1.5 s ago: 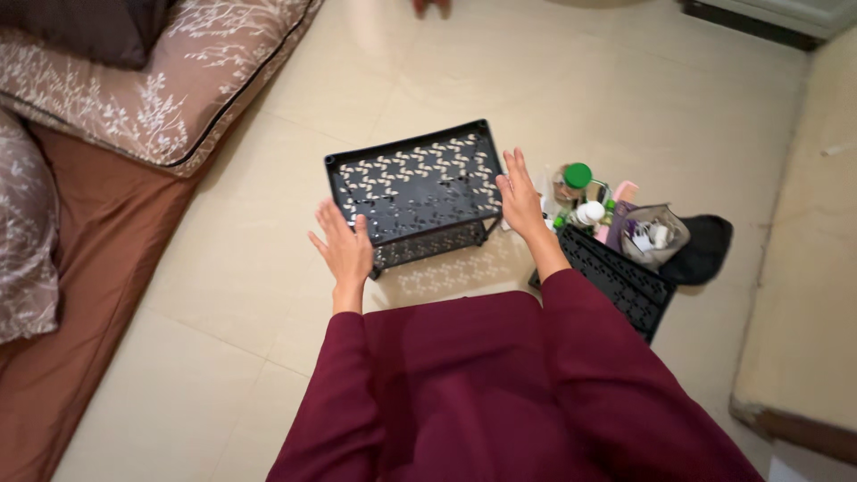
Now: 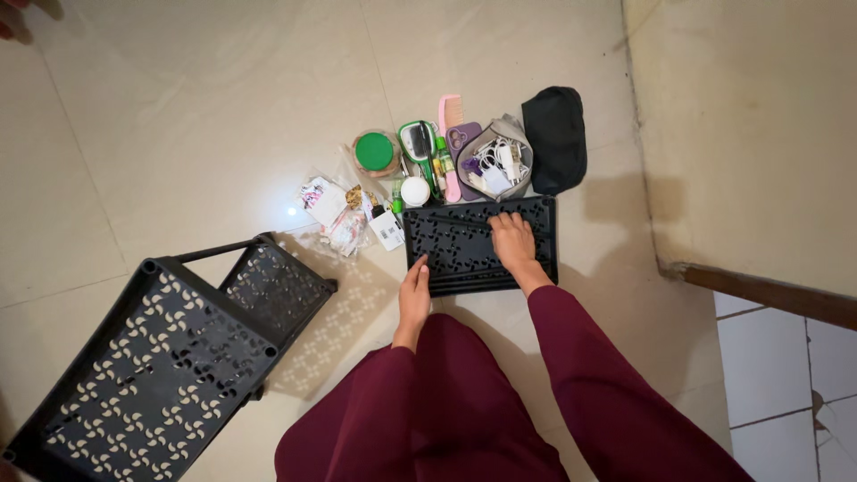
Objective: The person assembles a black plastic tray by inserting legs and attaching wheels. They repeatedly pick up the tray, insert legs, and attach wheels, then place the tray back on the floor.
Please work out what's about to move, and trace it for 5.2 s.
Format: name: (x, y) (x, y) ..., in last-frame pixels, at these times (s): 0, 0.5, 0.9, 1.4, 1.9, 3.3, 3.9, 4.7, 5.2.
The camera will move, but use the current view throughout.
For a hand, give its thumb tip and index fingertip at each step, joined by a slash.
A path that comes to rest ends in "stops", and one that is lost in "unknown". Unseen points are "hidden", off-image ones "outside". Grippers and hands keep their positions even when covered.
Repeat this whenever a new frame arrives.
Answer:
black plastic rod: (475, 226) (429, 186) outside outside outside outside stops
black plastic rod: (475, 273) hidden hidden hidden hidden (475, 285) (451, 251) (201, 353) (159, 419)
left hand: (424, 265)/(425, 254) (346, 297)/(349, 273) outside (138, 469)/(121, 453) (155, 469)/(128, 455) (422, 295)/(426, 284) (349, 305)/(358, 289) (278, 315)/(280, 309) (275, 311)/(279, 303)
right hand: (494, 229)/(491, 220) (420, 205)/(429, 191) (42, 427)/(37, 398) (53, 480)/(42, 459) outside (494, 281)/(489, 277) (454, 250)/(459, 236) (234, 319)/(232, 299) (219, 360)/(206, 341)

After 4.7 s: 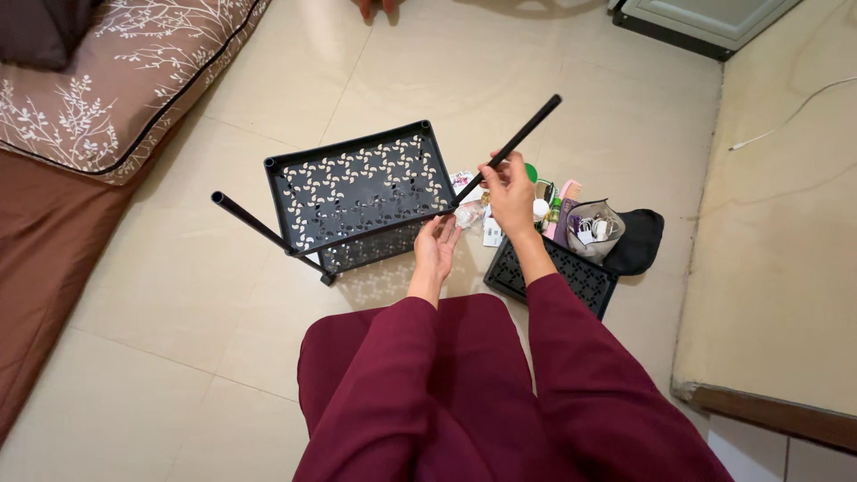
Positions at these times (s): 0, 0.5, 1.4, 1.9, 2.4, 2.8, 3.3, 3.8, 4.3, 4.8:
black plastic rod: (503, 153) (480, 162) stops
black plastic rod: hidden hidden (540, 308) (538, 308) (550, 201) (404, 134) (280, 88) (224, 100) (219, 107) (219, 107)
left hand: (437, 219)/(438, 217) (435, 216)/(439, 214) (496, 271)/(503, 279) (487, 270)/(494, 277) (429, 217)/(454, 216) (230, 207)/(268, 184) (211, 185)/(226, 171) (283, 176)/(274, 163) (240, 204)/(242, 193) (374, 269)/(372, 253)
right hand: (485, 168)/(493, 157) (468, 182)/(472, 165) (545, 316)/(545, 311) (545, 317)/(545, 311) (531, 236)/(536, 223) (393, 145)/(394, 133) (288, 99)/(290, 94) (249, 119)/(251, 110) (276, 134)/(273, 121) (504, 252)/(502, 245)

